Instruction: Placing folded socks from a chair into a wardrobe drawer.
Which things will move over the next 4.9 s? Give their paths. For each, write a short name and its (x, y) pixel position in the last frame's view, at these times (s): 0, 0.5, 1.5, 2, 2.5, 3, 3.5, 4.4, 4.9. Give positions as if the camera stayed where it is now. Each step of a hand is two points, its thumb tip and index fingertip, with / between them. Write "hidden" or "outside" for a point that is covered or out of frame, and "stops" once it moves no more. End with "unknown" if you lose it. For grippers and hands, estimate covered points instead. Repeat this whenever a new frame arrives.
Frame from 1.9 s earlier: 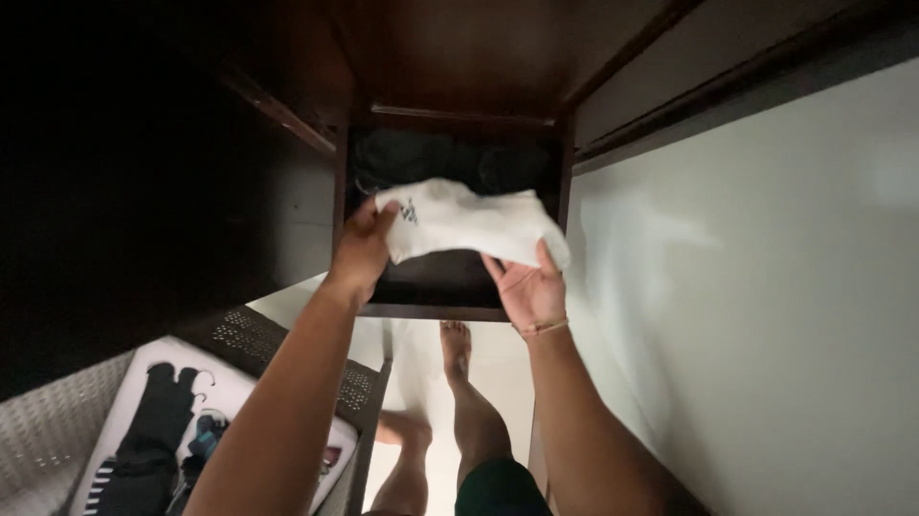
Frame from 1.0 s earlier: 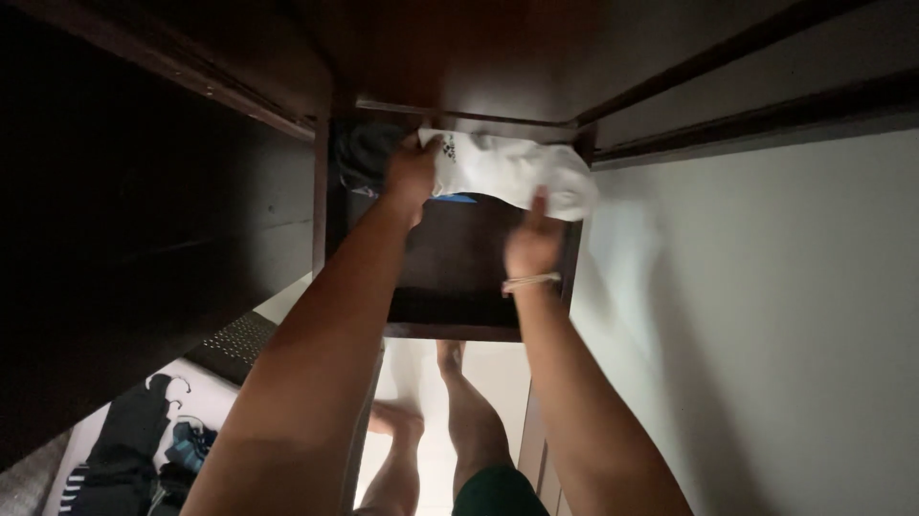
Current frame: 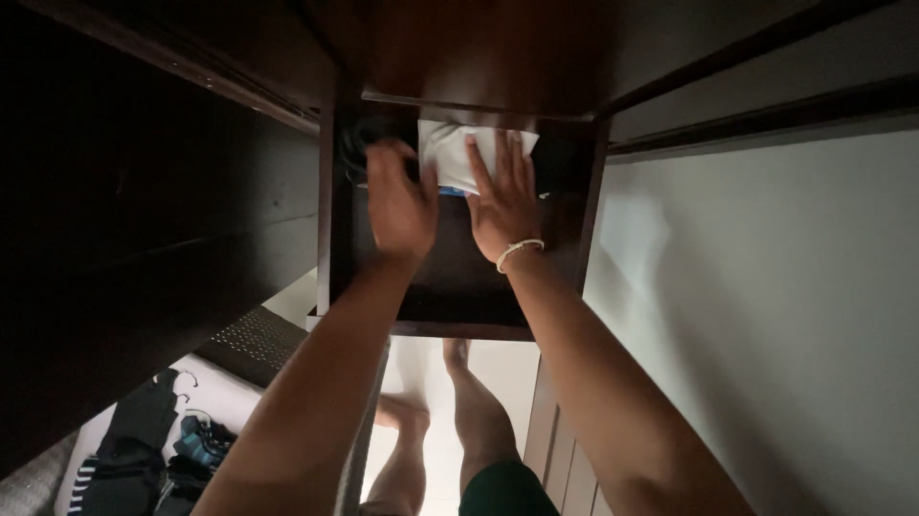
white socks with dark logo: (478, 155) (507, 148) stops
black socks with white lettering: (126, 473) (126, 473) (126, 473) (126, 473) (126, 473) (126, 473) outside outside outside
left hand: (436, 166)/(410, 148) (479, 257)/(474, 206) (408, 381)/(399, 345) (202, 484)/(179, 454) (129, 470)/(90, 453) (82, 438)/(33, 449) (28, 456)/outside outside (199, 508)/(168, 457)
right hand: (469, 190)/(475, 132) (468, 201)/(457, 139) (374, 314)/(404, 259) (209, 446)/(178, 403) (117, 483)/(70, 440) (97, 481)/(55, 437) (111, 476)/(78, 426) (102, 427)/(116, 432) (165, 483)/(166, 440)

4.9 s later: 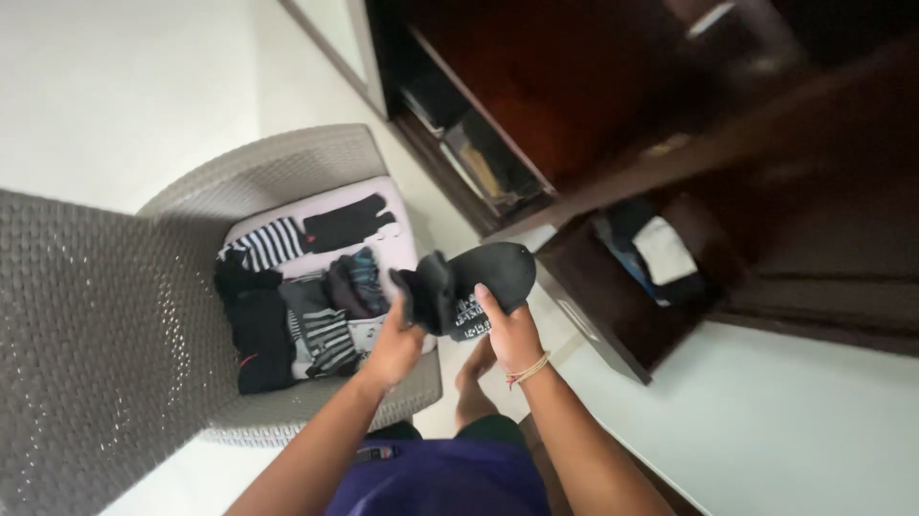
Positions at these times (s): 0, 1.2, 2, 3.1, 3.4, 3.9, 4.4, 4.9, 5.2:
black socks with white lettering: (462, 287) (624, 321) (637, 292) (632, 274) (632, 266) (616, 265) (624, 260) stops
left hand: (424, 335)/(416, 298) (560, 279)/(555, 273) (594, 253)/(593, 221) (605, 279)/(604, 258) (624, 239)/(601, 225) (617, 293)/(607, 256) (606, 286)/(599, 248) (603, 313)/(617, 301) (530, 334)/(544, 319)
right hand: (479, 291)/(476, 275) (704, 357)/(706, 351) (691, 322)/(696, 322) (679, 293)/(688, 295) (613, 269)/(625, 256) (611, 295)/(626, 270) (599, 304)/(612, 272) (607, 300)/(625, 284) (558, 303)/(574, 282)

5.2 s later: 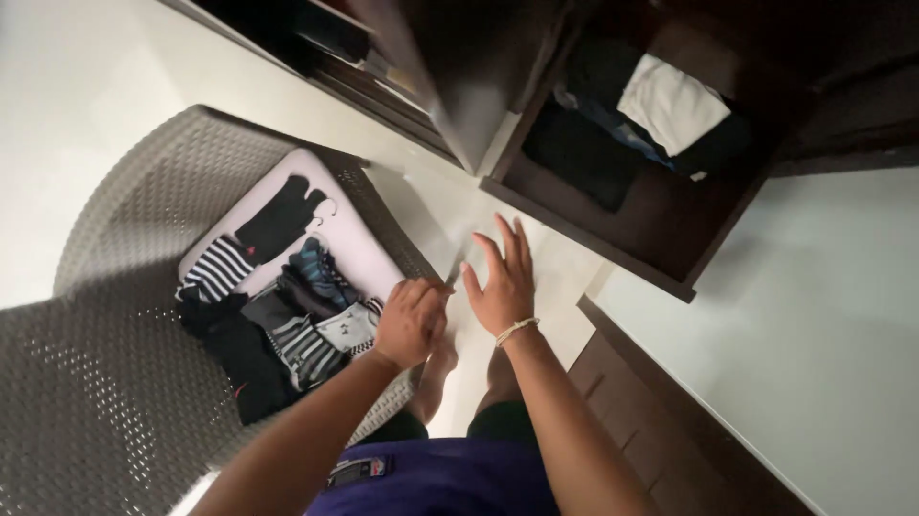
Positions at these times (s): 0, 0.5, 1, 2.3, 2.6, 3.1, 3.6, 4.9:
black socks with red emblem: (277, 221) (277, 221) (277, 221) (301, 253) (381, 255) (512, 268) (566, 243) (633, 186)
left hand: (440, 313)/(451, 291) (319, 286)/(316, 274) (264, 279)/(263, 281) (301, 275)/(283, 249) (390, 296)/(379, 251) (495, 290)/(507, 245) (540, 242)/(557, 223) (582, 164)/(557, 153)
right hand: (466, 264)/(476, 233) (380, 293)/(378, 263) (301, 306)/(296, 279) (322, 289)/(330, 246) (419, 279)/(422, 251) (520, 267)/(525, 254) (582, 246)/(582, 241) (725, 212)/(747, 210)

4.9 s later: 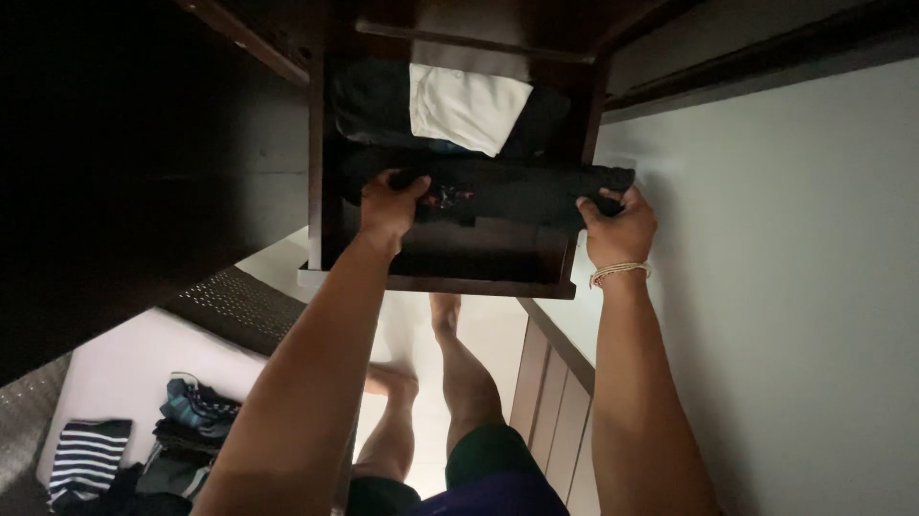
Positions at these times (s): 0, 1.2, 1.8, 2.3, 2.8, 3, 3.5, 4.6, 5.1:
black socks with red emblem: (488, 191) (445, 187) (451, 190) (447, 195) (447, 195) (447, 195) (447, 195) hidden hidden
black and white striped socks: (88, 457) (88, 457) (88, 457) (88, 457) (88, 457) (88, 457) (88, 457) (88, 457) (40, 440)
left hand: (428, 181)/(401, 172) (512, 202)/(503, 178) (481, 224)/(469, 170) (458, 217)/(458, 166) (455, 250)/(437, 189) (414, 285)/(394, 229) (156, 476)/(65, 451) (63, 479)/(47, 452) (85, 460)/(46, 446)
right hand: (579, 200)/(598, 193) (540, 204)/(550, 192) (483, 229)/(501, 182) (471, 243)/(488, 184) (458, 250)/(476, 194) (414, 279)/(434, 228) (182, 457)/(152, 401) outside outside

